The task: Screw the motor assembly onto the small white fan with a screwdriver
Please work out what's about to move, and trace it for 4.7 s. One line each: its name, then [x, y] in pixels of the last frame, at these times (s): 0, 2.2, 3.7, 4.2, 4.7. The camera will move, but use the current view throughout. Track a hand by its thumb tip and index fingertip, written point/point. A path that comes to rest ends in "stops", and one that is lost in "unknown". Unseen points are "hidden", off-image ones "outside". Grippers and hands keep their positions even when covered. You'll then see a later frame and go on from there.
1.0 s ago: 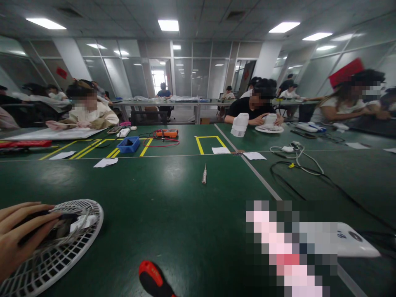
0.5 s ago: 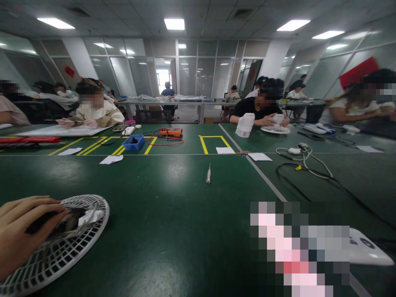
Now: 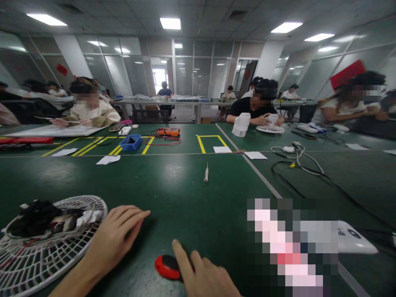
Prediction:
small white fan grille with motor assembly: [49, 235] hidden [179, 202] [176, 201] [176, 201]

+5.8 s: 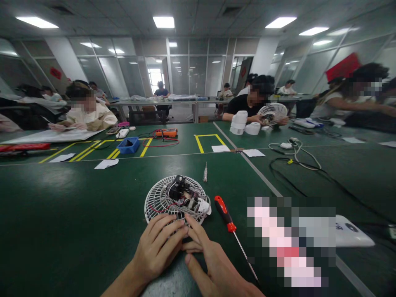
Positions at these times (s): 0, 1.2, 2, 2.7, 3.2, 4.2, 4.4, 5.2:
red and black screwdriver: [231, 227] [230, 225] [225, 223] [223, 213] [220, 213] [222, 211] [225, 205] [232, 203]
left hand: [178, 237]/[185, 229] [175, 229]/[174, 231] [172, 227]/[172, 229] [168, 226]/[172, 224] [170, 227]/[174, 226] [171, 223]/[176, 220] [178, 216]/[182, 212] [189, 211]/[177, 187]
right hand: [188, 260]/[184, 213] [225, 219]/[225, 198] [221, 208]/[222, 188] [225, 210]/[236, 198] [222, 210]/[233, 199] [228, 204]/[236, 194] [234, 203]/[239, 194] [240, 200]/[246, 201]

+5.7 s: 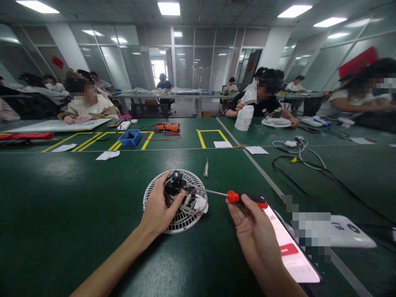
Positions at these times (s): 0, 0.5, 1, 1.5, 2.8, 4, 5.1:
small white fan grille with motor assembly: [175, 199] [163, 210] [162, 213] stops
red and black screwdriver: [232, 197] [225, 203] [222, 204] stops
left hand: [182, 192]/[170, 173] [170, 203]/[158, 185] [171, 201]/[157, 186] [173, 202]/[156, 183] [171, 205]/[174, 188] [170, 203]/[165, 186] [170, 207]/[174, 191]
right hand: [240, 194]/[246, 197] [232, 198]/[239, 202] [227, 199]/[236, 202] [232, 196]/[236, 200] [235, 199]/[241, 198] [232, 199]/[238, 198] [234, 202]/[236, 197]

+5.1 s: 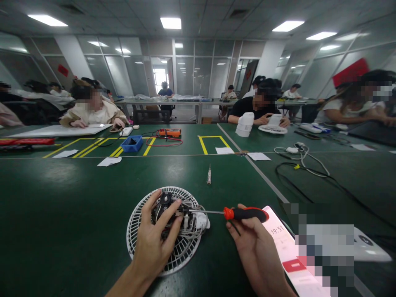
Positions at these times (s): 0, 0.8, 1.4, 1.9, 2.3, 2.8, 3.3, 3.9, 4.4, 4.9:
left hand: [175, 217]/[179, 201] [177, 222]/[182, 212] [179, 224]/[184, 214] [176, 221]/[178, 216] [175, 219]/[176, 210] stops
right hand: [241, 212]/[243, 206] [241, 206]/[240, 212] [241, 208]/[237, 205] [237, 205]/[241, 215] [241, 210]/[240, 210] [235, 206]/[237, 212] [237, 204]/[238, 213] [234, 207]/[238, 211] [237, 207]/[241, 204] [237, 207]/[240, 202]

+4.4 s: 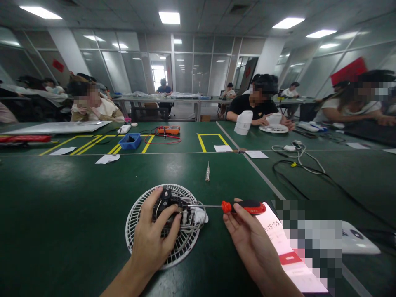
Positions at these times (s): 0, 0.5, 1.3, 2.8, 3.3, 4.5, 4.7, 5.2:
right hand: [234, 203]/[238, 200] [234, 203]/[237, 198] [238, 203]/[238, 198] [238, 205]/[244, 199] [238, 204]/[245, 198] [237, 204]/[240, 203] [240, 201]/[240, 204] [243, 198]/[243, 197]

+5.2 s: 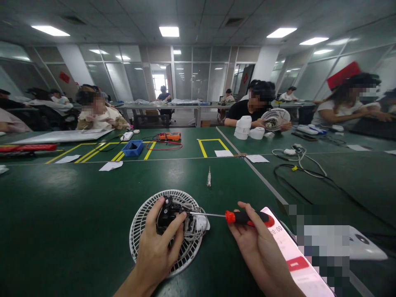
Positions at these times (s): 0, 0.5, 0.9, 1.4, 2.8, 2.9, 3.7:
left hand: [176, 225]/[184, 214] [176, 223]/[167, 206] [178, 221]/[173, 200] [176, 220]/[168, 197] stops
right hand: [244, 204]/[244, 202] [240, 205]/[242, 204] [239, 207]/[244, 205] [237, 206]/[243, 206] [234, 211]/[241, 207] [234, 210]/[241, 205] [238, 208]/[242, 206]

